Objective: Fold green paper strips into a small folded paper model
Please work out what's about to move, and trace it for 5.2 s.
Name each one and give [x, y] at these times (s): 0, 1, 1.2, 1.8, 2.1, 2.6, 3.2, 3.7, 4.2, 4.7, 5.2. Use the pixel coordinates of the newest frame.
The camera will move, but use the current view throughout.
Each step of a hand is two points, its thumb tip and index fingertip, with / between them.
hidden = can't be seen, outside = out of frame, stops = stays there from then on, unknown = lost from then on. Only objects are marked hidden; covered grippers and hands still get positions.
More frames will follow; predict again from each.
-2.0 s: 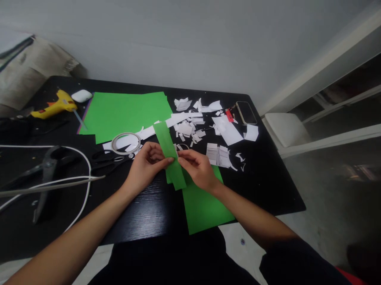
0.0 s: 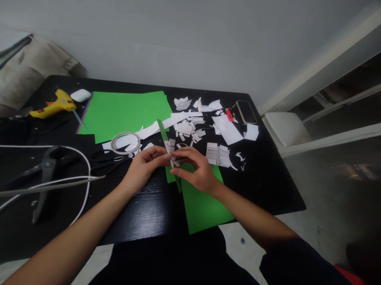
long green paper strip: [170, 154] [174, 155] [173, 154] [172, 154] [171, 155] [171, 157] [170, 156] [173, 157] [175, 155] [175, 155] [178, 158]
small folded white paper piece: [173, 157] [177, 152] [178, 150] [180, 155] [181, 156] [180, 157] [177, 158] [177, 158] [179, 156] [180, 156] [179, 160]
left hand: [171, 155]/[170, 155] [173, 157]/[172, 155] [173, 157]/[171, 155] [173, 160]/[163, 151] [172, 159]/[165, 152] [171, 159]/[165, 154] [171, 157]/[166, 157] [174, 160]/[171, 157] [177, 165]/[174, 158] [178, 165]/[174, 160] [176, 165]/[175, 162]
right hand: [171, 171]/[172, 155] [178, 160]/[178, 149] [179, 159]/[178, 148] [179, 161]/[177, 152] [178, 158]/[178, 153] [177, 160]/[180, 153] [176, 161]/[177, 155] [176, 162]/[179, 155] [175, 165]/[180, 158] [179, 158]/[180, 156] [180, 160]/[183, 146]

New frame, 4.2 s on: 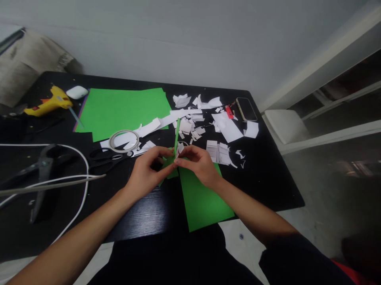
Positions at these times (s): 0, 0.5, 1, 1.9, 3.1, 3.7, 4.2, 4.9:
small folded white paper piece: [179, 154] [180, 154] [179, 158] [179, 161] [176, 164] [176, 163] [177, 160] [180, 152]
left hand: [176, 163]/[174, 156] [177, 163]/[174, 158] [175, 163]/[174, 160] [179, 162]/[177, 163] [176, 161]/[175, 164] [175, 159]/[173, 162] [175, 165]/[171, 165] [178, 164]/[171, 162]
right hand: [174, 163]/[180, 156] [178, 156]/[180, 154] [179, 158]/[182, 144] [177, 158]/[181, 149] [177, 156]/[183, 157] [177, 158]/[180, 154] [179, 157]/[180, 152] [176, 157]/[182, 157]

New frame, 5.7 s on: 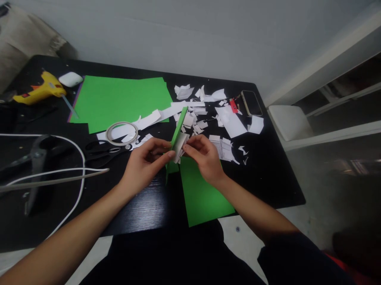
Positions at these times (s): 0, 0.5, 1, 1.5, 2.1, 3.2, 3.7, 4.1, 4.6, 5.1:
long green paper strip: [174, 143] [169, 140] [160, 149] [162, 133] [162, 133] [162, 133] [162, 133] [162, 133] [159, 150] [166, 136]
small folded white paper piece: [180, 148] [178, 147] [179, 148] [177, 152] [177, 155] [180, 142] [175, 145] [178, 146] [177, 146] [186, 137]
left hand: [176, 153]/[172, 148] [174, 152]/[168, 147] [167, 147]/[162, 145] [175, 155]/[174, 150] [172, 152]/[173, 149] [178, 160]/[172, 143] [175, 159]/[169, 145] [160, 145]/[153, 140] [161, 148]/[156, 141] [159, 138]/[161, 144]
right hand: [183, 146]/[188, 144] [186, 144]/[188, 143] [180, 149]/[188, 139] [176, 154]/[182, 145] [180, 151]/[179, 147] [197, 132]/[180, 143] [178, 151]/[184, 140] [180, 147]/[182, 143] [179, 148]/[180, 143] [188, 141]/[193, 129]

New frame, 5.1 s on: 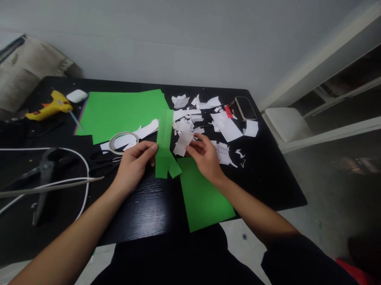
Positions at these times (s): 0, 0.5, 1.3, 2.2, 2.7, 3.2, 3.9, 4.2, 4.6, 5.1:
long green paper strip: [164, 144] [170, 150] [177, 149] [170, 153] [177, 156] [181, 157] [178, 156] [179, 155] [180, 155] [182, 149]
left hand: [158, 146]/[160, 152] [165, 151]/[162, 149] [173, 164]/[169, 153] [167, 159]/[173, 160] [168, 166]/[172, 155] [168, 162]/[173, 160] [171, 166]/[177, 161] [176, 173]/[182, 167] [178, 176]/[179, 171] [172, 161]/[170, 166]
right hand: [185, 147]/[190, 135] [178, 157]/[180, 140] [180, 155]/[184, 138] [177, 157]/[175, 150] [179, 154]/[176, 148] [179, 151]/[175, 148] [176, 157]/[176, 152] [179, 153]/[181, 150] [181, 151]/[182, 148] [183, 149]/[184, 147]

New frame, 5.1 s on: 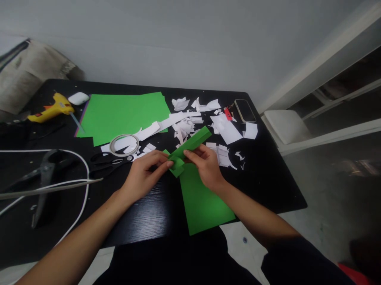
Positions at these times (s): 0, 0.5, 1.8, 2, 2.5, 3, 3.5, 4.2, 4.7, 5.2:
long green paper strip: [182, 151] [183, 152] [184, 160] [177, 162] [162, 178] [159, 171] [159, 162] stops
left hand: [172, 163]/[170, 168] [171, 161]/[169, 165] [170, 160]/[166, 161] [168, 160]/[164, 158] [170, 160]/[165, 160] [165, 161]/[171, 154] [175, 172]/[171, 147] stops
right hand: [183, 151]/[184, 149] [180, 155]/[185, 152] [174, 166]/[180, 157] [173, 171]/[179, 160] [173, 166]/[176, 160] [173, 164]/[177, 157] stops

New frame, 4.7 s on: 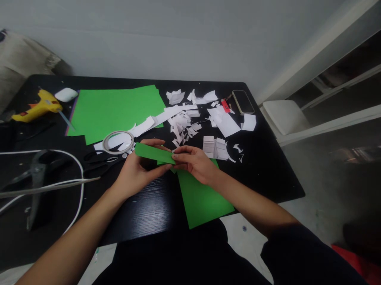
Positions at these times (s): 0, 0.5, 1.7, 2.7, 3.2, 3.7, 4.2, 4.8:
long green paper strip: [155, 154] [154, 155] [157, 153] [153, 156] [153, 155] [159, 148] [161, 148] [168, 149]
left hand: [171, 166]/[163, 143] [172, 168]/[166, 145] [165, 162]/[161, 140] [163, 153]/[160, 158] [160, 149]/[159, 154] [164, 152]/[159, 160] [165, 153]/[160, 159] [163, 156]/[161, 153]
right hand: [172, 156]/[175, 152] [172, 157]/[175, 153] [173, 156]/[178, 150] [171, 156]/[180, 148] [169, 157]/[178, 149] [173, 152]/[182, 146] [175, 151]/[181, 145] [178, 152]/[177, 147]

